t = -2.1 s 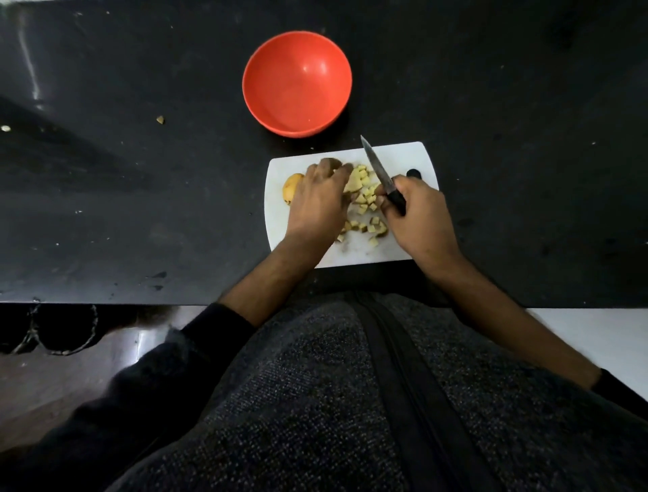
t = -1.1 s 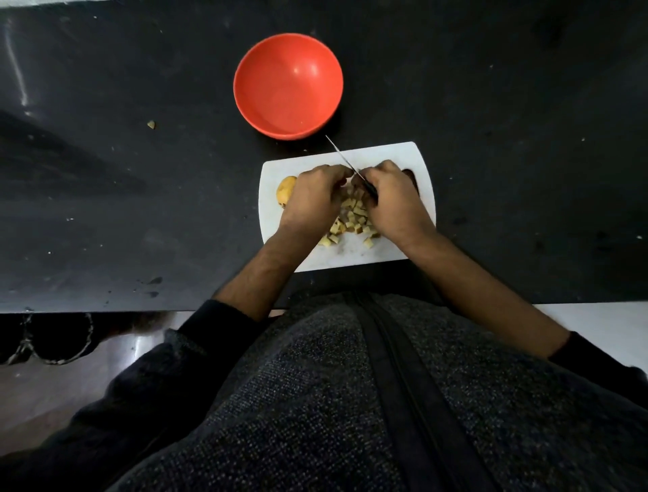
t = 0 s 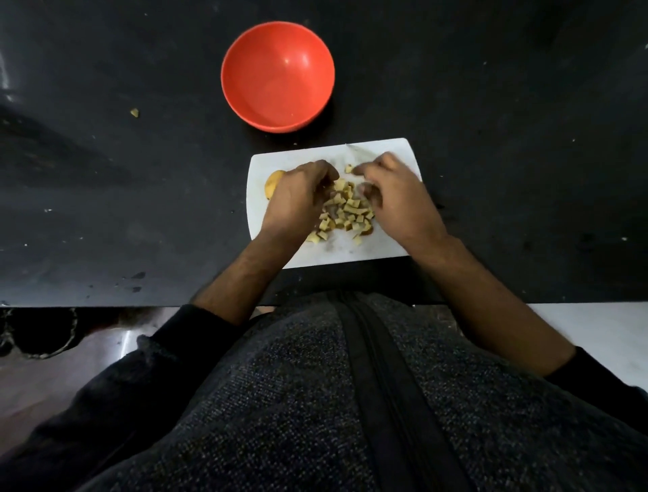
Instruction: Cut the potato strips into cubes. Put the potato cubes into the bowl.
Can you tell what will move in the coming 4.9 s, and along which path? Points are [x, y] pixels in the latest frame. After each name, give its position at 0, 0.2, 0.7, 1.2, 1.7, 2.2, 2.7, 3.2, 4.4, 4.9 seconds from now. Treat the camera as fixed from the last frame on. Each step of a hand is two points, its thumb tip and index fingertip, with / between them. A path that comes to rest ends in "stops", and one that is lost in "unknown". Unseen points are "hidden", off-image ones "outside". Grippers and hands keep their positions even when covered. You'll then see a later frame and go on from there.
bunch of potato cubes: [344, 211] [338, 210] [337, 212] [343, 213] [344, 213] [337, 212] [333, 207] [325, 212] [337, 217] [335, 220]
left hand: [321, 193]/[331, 178] [318, 202]/[336, 180] [312, 201]/[328, 167] [320, 195]/[333, 189] [322, 215]/[326, 186] [323, 244]/[308, 215] [315, 218]/[315, 201] [319, 227]/[314, 210] [316, 216]/[319, 198] [318, 171]/[321, 183]
right hand: [369, 187]/[359, 171] [358, 212]/[349, 187] [352, 196]/[333, 176] [351, 189]/[340, 179] [373, 201]/[361, 173] [363, 229]/[361, 201] [356, 203]/[349, 186] [330, 225]/[320, 198] [349, 204]/[335, 173] [372, 180]/[345, 166]

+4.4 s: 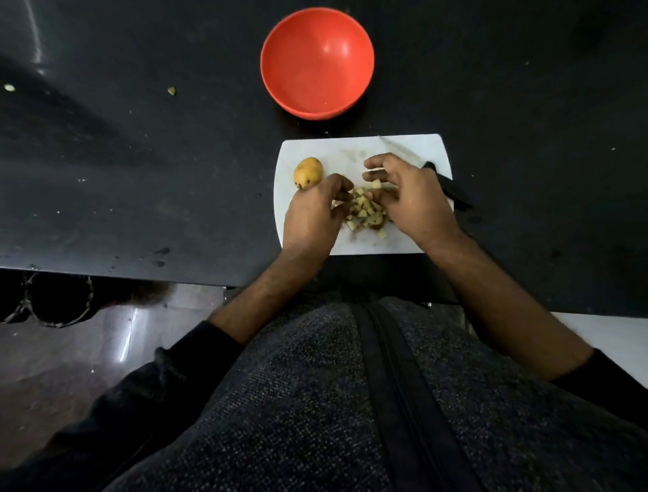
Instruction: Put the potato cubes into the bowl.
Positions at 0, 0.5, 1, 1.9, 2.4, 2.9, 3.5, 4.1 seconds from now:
bunch of potato cubes: [364, 208] [365, 209] [365, 209] [372, 202] [375, 202] [370, 201] [350, 196] [345, 195]
left hand: [343, 205]/[348, 187] [353, 158]/[354, 171] [353, 168]/[349, 172] [352, 207]/[353, 194] [347, 210]/[364, 172] [353, 209]/[361, 171] [320, 185]/[330, 170] [330, 200]/[335, 190]
right hand: [377, 195]/[367, 164] [407, 171]/[380, 155] [413, 162]/[382, 165] [383, 183]/[373, 173] [404, 199]/[388, 154] [389, 221]/[384, 188] [338, 214]/[346, 164] [344, 211]/[339, 199]

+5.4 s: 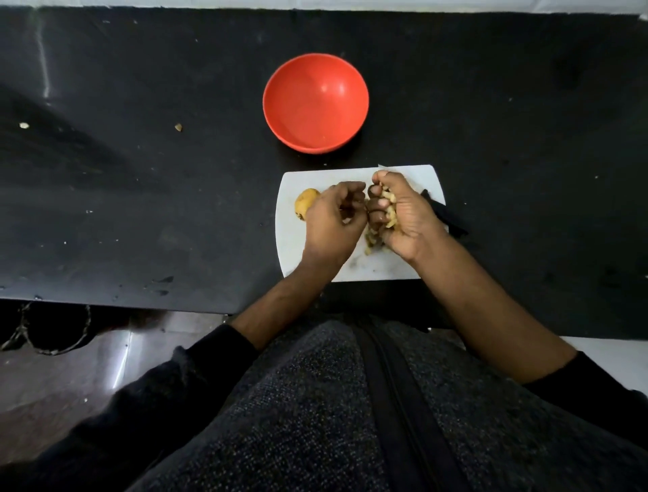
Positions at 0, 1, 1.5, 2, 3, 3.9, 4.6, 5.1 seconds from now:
bunch of potato cubes: [385, 211] [319, 116] stops
left hand: [358, 210]/[360, 187] [294, 99]/[308, 91] [318, 149]/[326, 144] [344, 247]/[346, 230] [317, 241]/[312, 231] [343, 242]/[344, 232] [362, 219]/[359, 202] [337, 139]/[339, 127]
right hand: [375, 176]/[376, 181] [327, 68]/[310, 83] [389, 127]/[374, 137] [360, 229]/[349, 212] [323, 248]/[317, 219] [357, 232]/[354, 225] [400, 172]/[389, 177] [365, 124]/[367, 125]

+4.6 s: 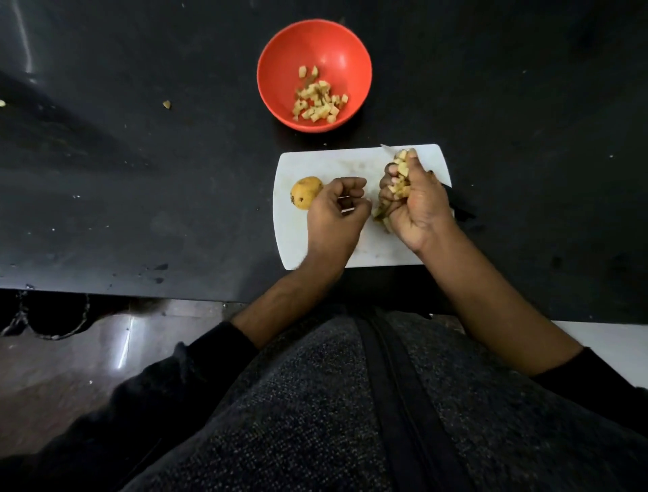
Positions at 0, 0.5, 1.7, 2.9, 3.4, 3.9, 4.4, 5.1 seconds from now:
left hand: [364, 203]/[362, 185] [338, 117]/[341, 103] [363, 184]/[363, 169] [376, 208]/[377, 207] [314, 96]/[321, 103] [300, 79]/[312, 82] [283, 90]/[300, 88] [303, 192]/[297, 178]
right hand: [405, 152]/[393, 158] [368, 100]/[371, 100] [404, 158]/[394, 155] [397, 200]/[396, 193] [342, 81]/[321, 79] [354, 30]/[316, 76] [343, 46]/[314, 72] [324, 187]/[314, 173]

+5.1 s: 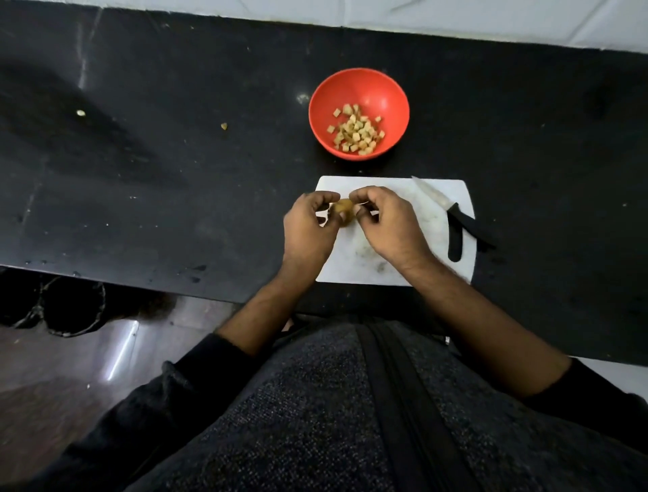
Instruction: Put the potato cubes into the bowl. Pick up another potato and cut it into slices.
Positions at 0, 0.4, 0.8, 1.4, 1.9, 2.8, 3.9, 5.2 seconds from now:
black-handled knife: [453, 210] [453, 210] [473, 214] [453, 241] [439, 237] [430, 244] [433, 241] [420, 238]
small yellow potato: [342, 212] [356, 212] [408, 224] [400, 227] [397, 226] [396, 234] [400, 236] [394, 234]
left hand: [342, 211]/[336, 198] [354, 226]/[356, 198] [413, 235]/[403, 199] [399, 249]/[395, 207] [398, 244]/[389, 214] [396, 248]/[393, 229] [391, 242]/[393, 230] [386, 245]/[387, 233]
right hand: [360, 208]/[352, 194] [437, 207]/[435, 189] [469, 232]/[472, 216] [435, 247]/[423, 253] [418, 252]/[416, 239] [410, 255]/[410, 255] [419, 267]/[421, 266] [408, 261]/[408, 261]

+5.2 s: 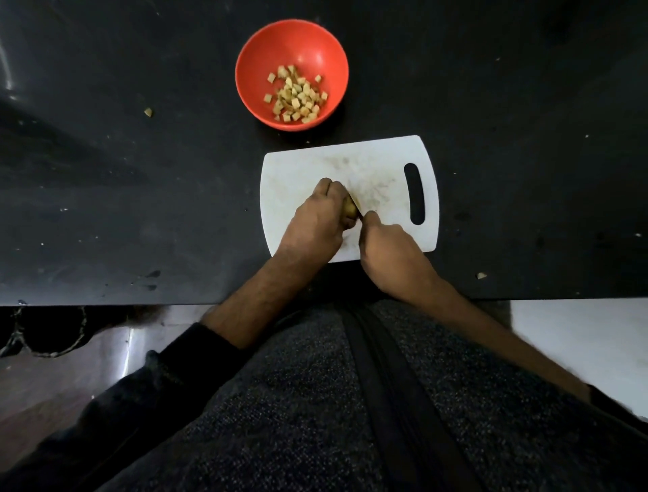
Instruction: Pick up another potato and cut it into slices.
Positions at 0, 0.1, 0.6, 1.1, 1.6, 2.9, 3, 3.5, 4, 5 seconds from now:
black-handled knife: [360, 214] [358, 211] [371, 244] [360, 219] [361, 218] hidden hidden [382, 254] [357, 226] [345, 213]
left hand: [344, 220]/[343, 207] [346, 220]/[344, 206] [347, 226]/[342, 212] [348, 222]/[343, 211] [342, 220]/[343, 212] [338, 224]/[338, 218] [340, 223]/[338, 217] [350, 227]/[333, 213] [334, 220]/[335, 213] [328, 221]/[333, 211]
right hand: [368, 233]/[367, 234] [366, 225]/[365, 227] [378, 267]/[382, 265] [368, 240]/[370, 238] [369, 236]/[369, 225] [363, 237]/[361, 230] [364, 240]/[363, 229] [382, 263]/[394, 272] [359, 243]/[361, 234] [353, 232]/[354, 230]

